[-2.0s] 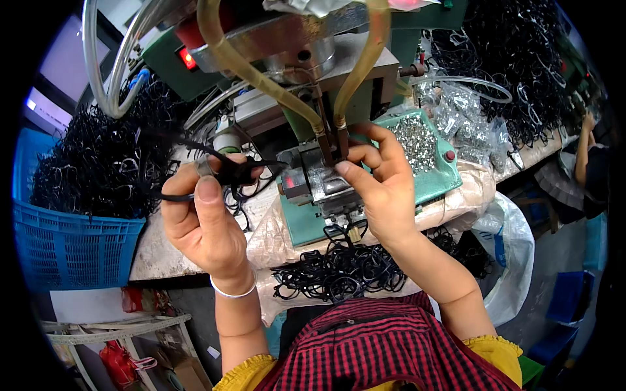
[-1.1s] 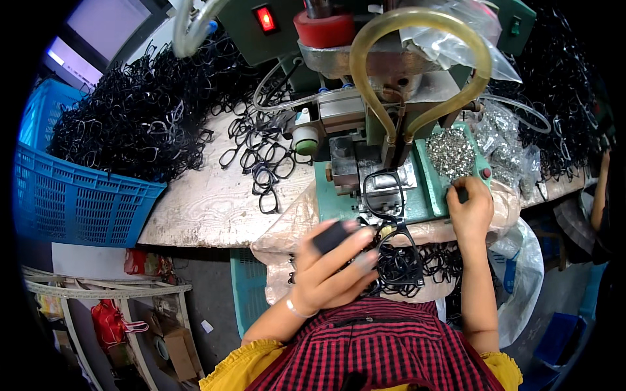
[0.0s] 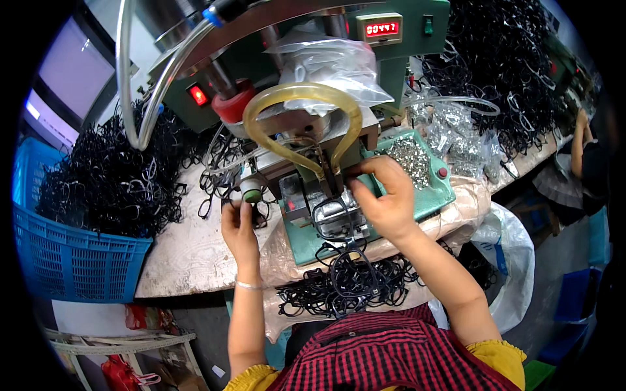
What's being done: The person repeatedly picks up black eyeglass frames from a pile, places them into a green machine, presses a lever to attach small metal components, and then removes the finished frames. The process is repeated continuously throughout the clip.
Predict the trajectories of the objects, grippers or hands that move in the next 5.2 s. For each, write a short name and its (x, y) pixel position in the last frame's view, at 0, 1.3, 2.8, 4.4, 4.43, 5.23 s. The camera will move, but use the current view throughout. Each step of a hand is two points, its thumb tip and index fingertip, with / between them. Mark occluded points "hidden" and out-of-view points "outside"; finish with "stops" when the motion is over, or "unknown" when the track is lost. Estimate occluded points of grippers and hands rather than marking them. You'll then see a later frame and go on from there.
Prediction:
black eyeglass frame: (248, 211) (368, 269) (346, 246) hidden hidden hidden
black eyeglass frame: hidden (230, 235) (213, 240) (347, 252) (346, 253) (335, 254)
left hand: (244, 205)/(245, 206) (358, 315)/(387, 301) (195, 223)/(221, 214) (345, 234)/(369, 246) (335, 244)/(356, 252) (200, 189)/(199, 183)
right hand: (358, 182)/(358, 169) (407, 183)/(410, 179) (346, 192)/(354, 164) (409, 199)/(413, 197) (409, 199)/(413, 197) (417, 181)/(416, 176)

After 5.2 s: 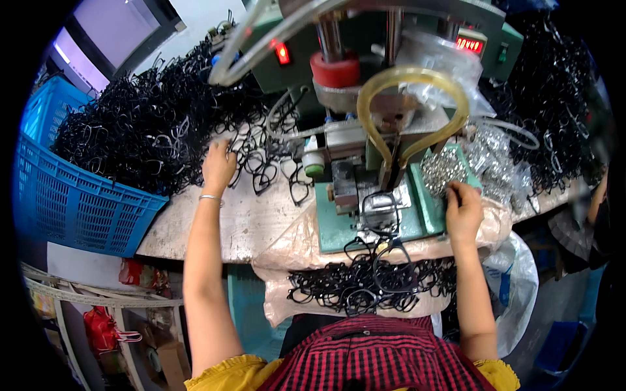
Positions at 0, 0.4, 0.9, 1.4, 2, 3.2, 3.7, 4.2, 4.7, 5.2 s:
black eyeglass frame: hidden (259, 174) (288, 172) (390, 231) (387, 240) (383, 245) (383, 245) hidden hidden hidden
black eyeglass frame: hidden hidden hidden hidden hidden (277, 214) (261, 171) (388, 240) stops
left hand: (234, 155)/(233, 149) (257, 173)/(257, 175) (296, 183)/(300, 174) (384, 255)/(390, 248) (363, 280)/(371, 266) (273, 199)/(279, 202) (256, 144)/(270, 130) (392, 228)/(401, 237) (383, 233)/(398, 245) (251, 176)/(258, 161)
right hand: (453, 192)/(453, 187) (428, 196)/(427, 188) (387, 191)/(399, 162) (460, 190)/(455, 179) (443, 205)/(446, 204) (398, 182)/(408, 165) (389, 183)/(401, 156) (446, 172)/(458, 144) (476, 191)/(479, 184) (451, 171)/(451, 160)

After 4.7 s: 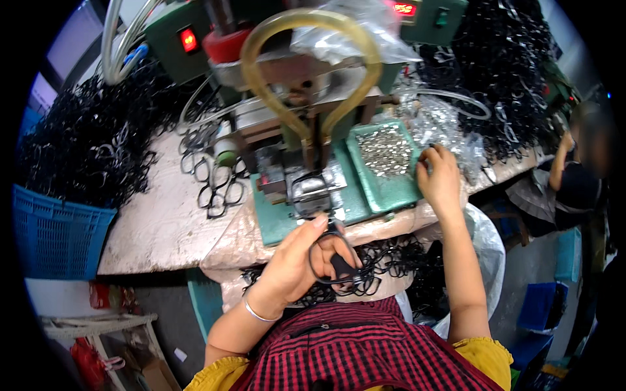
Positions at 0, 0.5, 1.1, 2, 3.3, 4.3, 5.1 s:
black eyeglass frame: hidden hidden (192, 167) (326, 226) (332, 225) hidden hidden
black eyeglass frame: hidden hidden hidden (184, 164) (186, 192) (312, 234) (333, 224)
left hand: (320, 218)/(340, 230) (188, 174)/(193, 158) (192, 169)/(188, 174) (333, 239)/(334, 230) (181, 175)/(178, 177) (320, 246)/(317, 235) (318, 267)/(311, 250)
right hand: (425, 165)/(428, 158) (395, 147)/(394, 135) (367, 167)/(365, 154) (407, 160)/(416, 137) (391, 176)/(391, 170) (387, 177)/(384, 161) (396, 181)/(399, 180)

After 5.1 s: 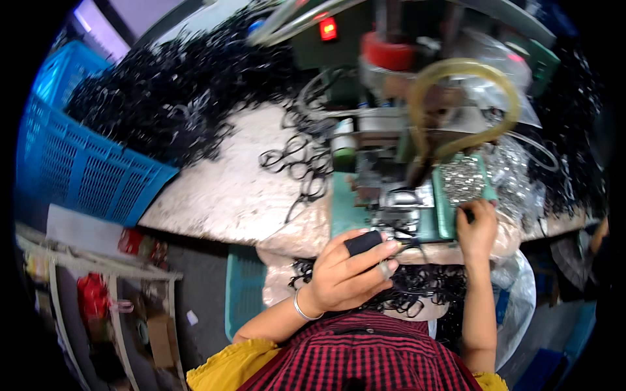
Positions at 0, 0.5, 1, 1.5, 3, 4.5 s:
black eyeglass frame: (284, 154) (280, 160) (281, 146) (298, 133) (401, 238) hidden
black eyeglass frame: hidden hidden hidden hidden (292, 185) (412, 233)
left hand: (383, 274)/(384, 257) (285, 177)/(287, 167) (270, 148)/(279, 155) (285, 177)/(294, 154) (302, 192)/(302, 186) (394, 247)/(404, 241)
right hand: (463, 211)/(466, 210) (473, 193)/(472, 185) (449, 195)/(451, 186) (413, 182)/(426, 160) (453, 189)/(454, 181) (460, 189)/(473, 160)

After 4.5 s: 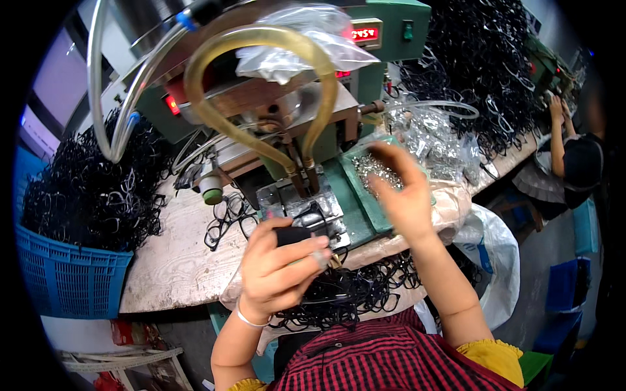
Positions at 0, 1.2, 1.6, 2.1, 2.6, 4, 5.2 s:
black eyeglass frame: hidden (196, 220) (210, 237) (203, 241) (328, 254) hidden hidden
left hand: (317, 266)/(320, 259) (194, 205)/(201, 207) (178, 230)/(212, 227) (172, 263)/(218, 251) (367, 304)/(329, 285) (222, 210)/(221, 213) (328, 267)/(335, 257)
right hand: (371, 183)/(374, 151) (389, 167)/(387, 163) (383, 198)/(381, 190) (317, 203)/(326, 162) (394, 199)/(385, 190) (370, 195)/(369, 187) (384, 200)/(379, 187)

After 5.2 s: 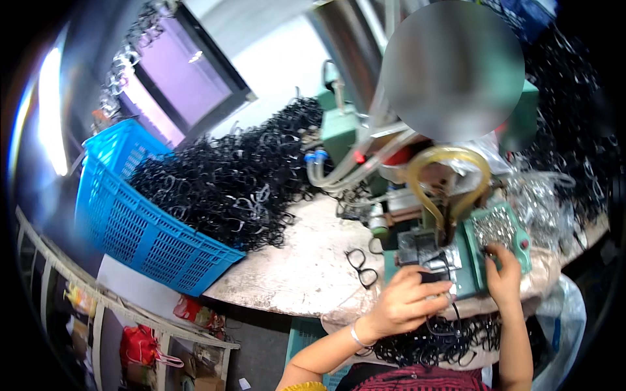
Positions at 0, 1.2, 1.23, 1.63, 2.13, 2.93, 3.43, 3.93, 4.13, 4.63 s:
black eyeglass frame: hidden hidden hidden hidden (342, 264) (439, 296) stops
left hand: (437, 306)/(446, 299) (356, 274)/(351, 276) (355, 270)/(351, 272) (365, 229)/(363, 223) (326, 264)/(330, 257) (439, 306)/(443, 298) (394, 308)/(389, 292) (346, 247)/(349, 235) (352, 221)/(351, 218) (347, 266)/(350, 262)
right hand: (491, 261)/(490, 249) (488, 244)/(490, 240) (490, 242)/(491, 238) (495, 263)/(496, 259) (449, 251)/(462, 226) (508, 246)/(512, 233) (501, 260)/(504, 260) (502, 260)/(503, 255) (492, 248)/(494, 242) (452, 243)/(462, 220)

